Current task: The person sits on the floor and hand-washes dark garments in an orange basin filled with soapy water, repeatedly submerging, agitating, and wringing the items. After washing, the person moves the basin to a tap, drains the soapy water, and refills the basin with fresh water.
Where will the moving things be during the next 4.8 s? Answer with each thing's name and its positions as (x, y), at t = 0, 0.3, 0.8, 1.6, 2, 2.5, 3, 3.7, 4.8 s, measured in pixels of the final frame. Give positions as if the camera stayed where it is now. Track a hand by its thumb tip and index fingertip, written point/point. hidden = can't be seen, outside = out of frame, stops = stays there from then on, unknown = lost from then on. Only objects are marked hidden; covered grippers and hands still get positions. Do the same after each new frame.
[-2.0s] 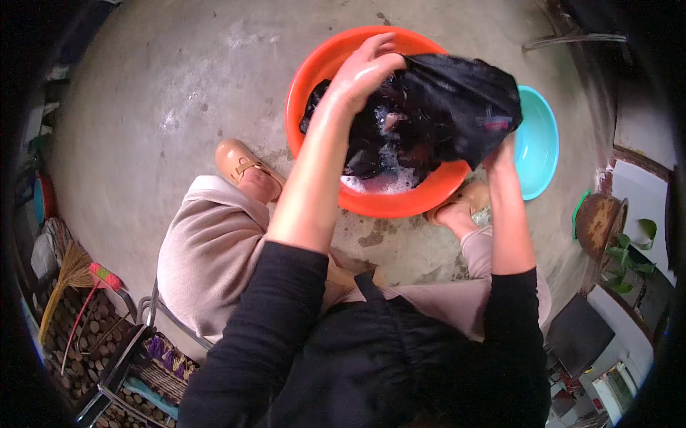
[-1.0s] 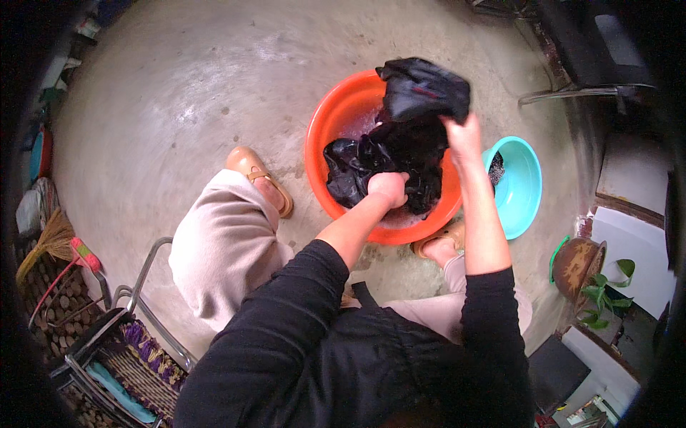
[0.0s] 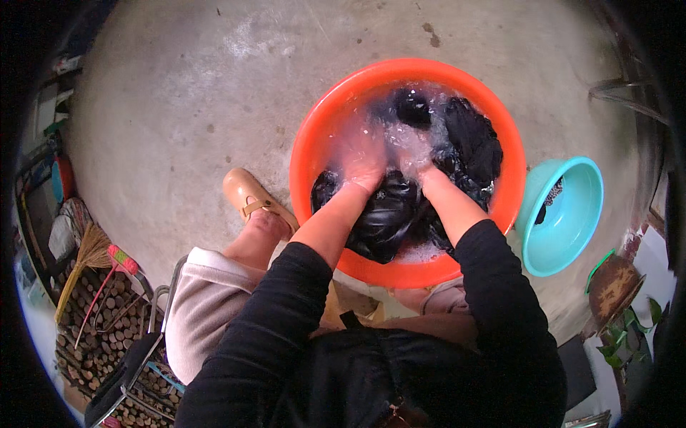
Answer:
black garment: (399, 120) (392, 137) (383, 137) (389, 137) (401, 130) (395, 119) (407, 133) (448, 220) (591, 319)
left hand: (377, 129)/(366, 116) (384, 119)/(367, 105) (432, 193)/(434, 163) (372, 114)/(368, 111) (440, 175)/(430, 169) (390, 162)/(380, 140) (392, 104)/(398, 109) (456, 183)/(441, 152) (458, 282)/(495, 168)
right hand: (381, 141)/(382, 121) (394, 127)/(400, 116) (411, 125)/(418, 101) (397, 104)/(399, 100) (429, 111)/(437, 95) (401, 162)/(390, 138) (413, 139)/(429, 105) (638, 234)/(626, 206) unknown

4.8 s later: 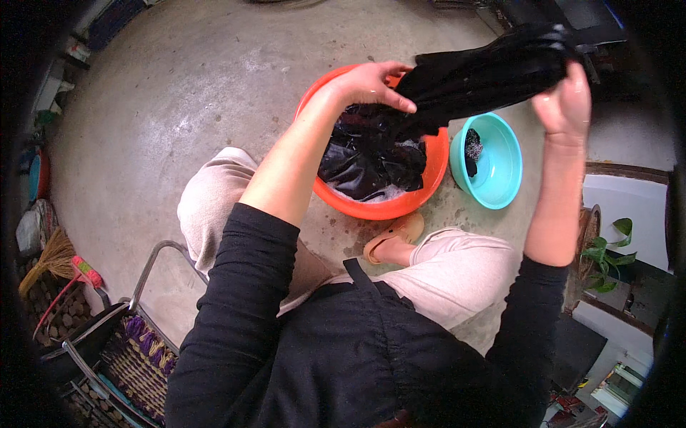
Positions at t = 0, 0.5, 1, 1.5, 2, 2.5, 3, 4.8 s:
black garment: (477, 80) (480, 99) (462, 136) (415, 111) (377, 130) (422, 117) (521, 102) hidden
left hand: (412, 109)/(410, 72) (389, 37)/(399, 45) (403, 131)/(411, 119) (416, 59)/(422, 53) (340, 107)/(341, 101) (399, 142)/(393, 107) (434, 116)/(445, 91) (465, 112)/(438, 10)
right hand: (560, 51)/(542, 30) (566, 66)/(550, 52) (539, 121)/(524, 104) (448, 147)/(463, 120) (425, 165)/(427, 157) (463, 94)/(465, 87) (624, 84)/(620, 64) unknown

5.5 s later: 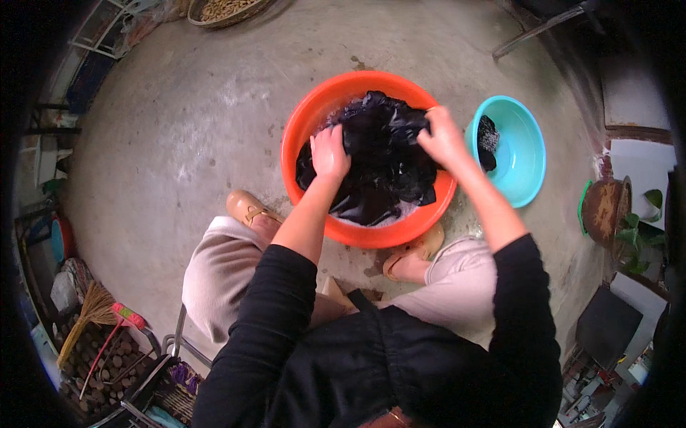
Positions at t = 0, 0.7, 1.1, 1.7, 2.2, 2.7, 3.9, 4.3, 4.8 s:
black garment: (384, 137) (360, 140) (367, 133) (423, 160) (387, 159) (393, 177) (446, 158) (555, 156) (498, 161)
left hand: (340, 146)/(339, 121) (343, 130)/(338, 117) (346, 131)/(342, 111) (473, 221)/(494, 196) (353, 142)/(355, 116) (373, 141)/(386, 136) (395, 171)/(396, 158) (377, 163)/(372, 156) (353, 168)/(352, 155)
right hand: (421, 131)/(427, 116) (372, 155)/(366, 138) (392, 148)/(389, 140) (452, 161)/(419, 143) (426, 170)/(408, 164) (437, 183)/(408, 177) (494, 151)/(473, 151) (593, 165)/(580, 158) (475, 145)/(484, 127)

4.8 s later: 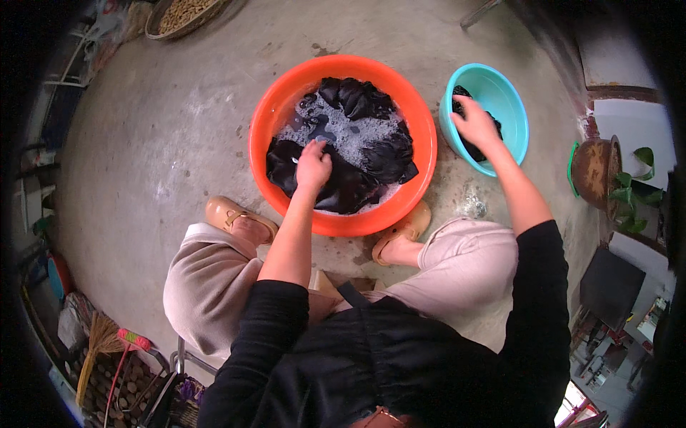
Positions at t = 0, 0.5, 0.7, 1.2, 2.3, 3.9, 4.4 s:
black garment: (357, 98) (342, 104) (342, 98) (327, 87) (328, 106) (320, 109) (314, 113)
left hand: (326, 157)/(324, 144) (340, 181)/(331, 184) (338, 176)/(331, 179) (331, 152)/(334, 152) (326, 138)/(317, 125) (321, 133)/(302, 121) (310, 103)/(320, 106)
right hand: (450, 117)/(457, 97) (356, 142)/(357, 116) (364, 111)/(366, 106) (369, 29)/(369, 31) (347, 125)/(347, 106) (332, 132)/(331, 111) (305, 136)/(309, 124)

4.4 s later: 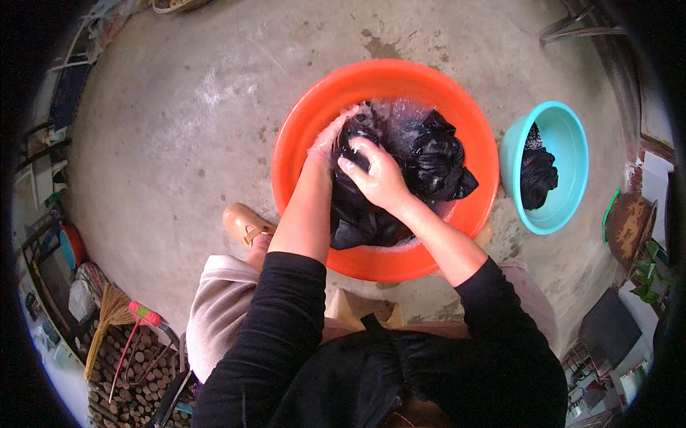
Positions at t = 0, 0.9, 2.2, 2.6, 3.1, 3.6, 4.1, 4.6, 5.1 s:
black garment: (359, 141) (367, 128) (376, 121) (376, 129) (370, 132) (432, 121) (378, 137) (376, 130) (398, 130)
left hand: (354, 108)/(365, 111) (364, 159)/(340, 130) (370, 156)/(355, 114) (374, 163)/(356, 133) (354, 151)/(345, 122) (367, 123)/(359, 80) (366, 152)/(365, 119) (356, 138)/(359, 119) (368, 154)/(347, 100)
right hand: (345, 162)/(350, 143) (385, 124)/(395, 105) (391, 147)/(393, 106) (381, 155)/(376, 123) (389, 136)/(390, 119) (522, 119)/(516, 85) (390, 145)/(383, 119) (390, 118)/(396, 99) (441, 135)/(438, 104)

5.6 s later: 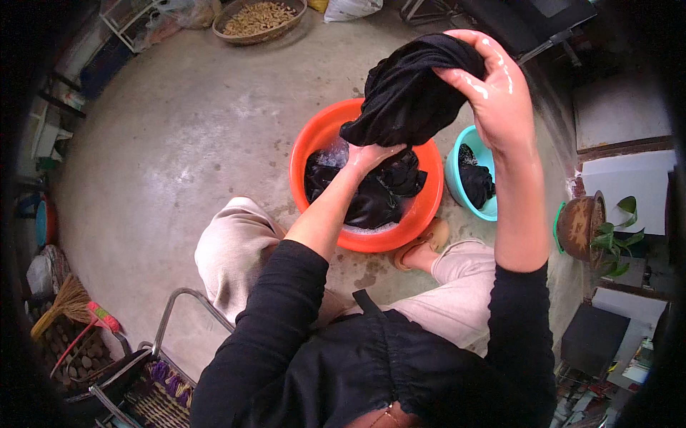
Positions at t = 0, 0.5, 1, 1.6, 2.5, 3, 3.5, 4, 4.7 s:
black garment: (409, 91) (380, 127) (404, 165) (381, 160) (418, 162) (510, 165) (481, 154) stops
black garment: (401, 173) (401, 173) (401, 173) (401, 173) (401, 173) (401, 173) (401, 173) (385, 148) (384, 156)
left hand: (405, 148)/(381, 110) (367, 105)/(374, 101) (397, 155)/(401, 141) (368, 126)/(384, 129) (388, 165)/(385, 159) (350, 159)/(350, 160) (350, 183)/(349, 169) (360, 219)/(358, 215) (337, 166)/(334, 161)
right hand: (441, 71)/(445, 46) (423, 173)/(416, 172) (372, 181)/(380, 156) (404, 184)/(397, 150) (457, 143)/(443, 144) (544, 162)/(536, 161) (420, 188)/(423, 166) (395, 140)/(391, 146) (408, 161)/(406, 146)

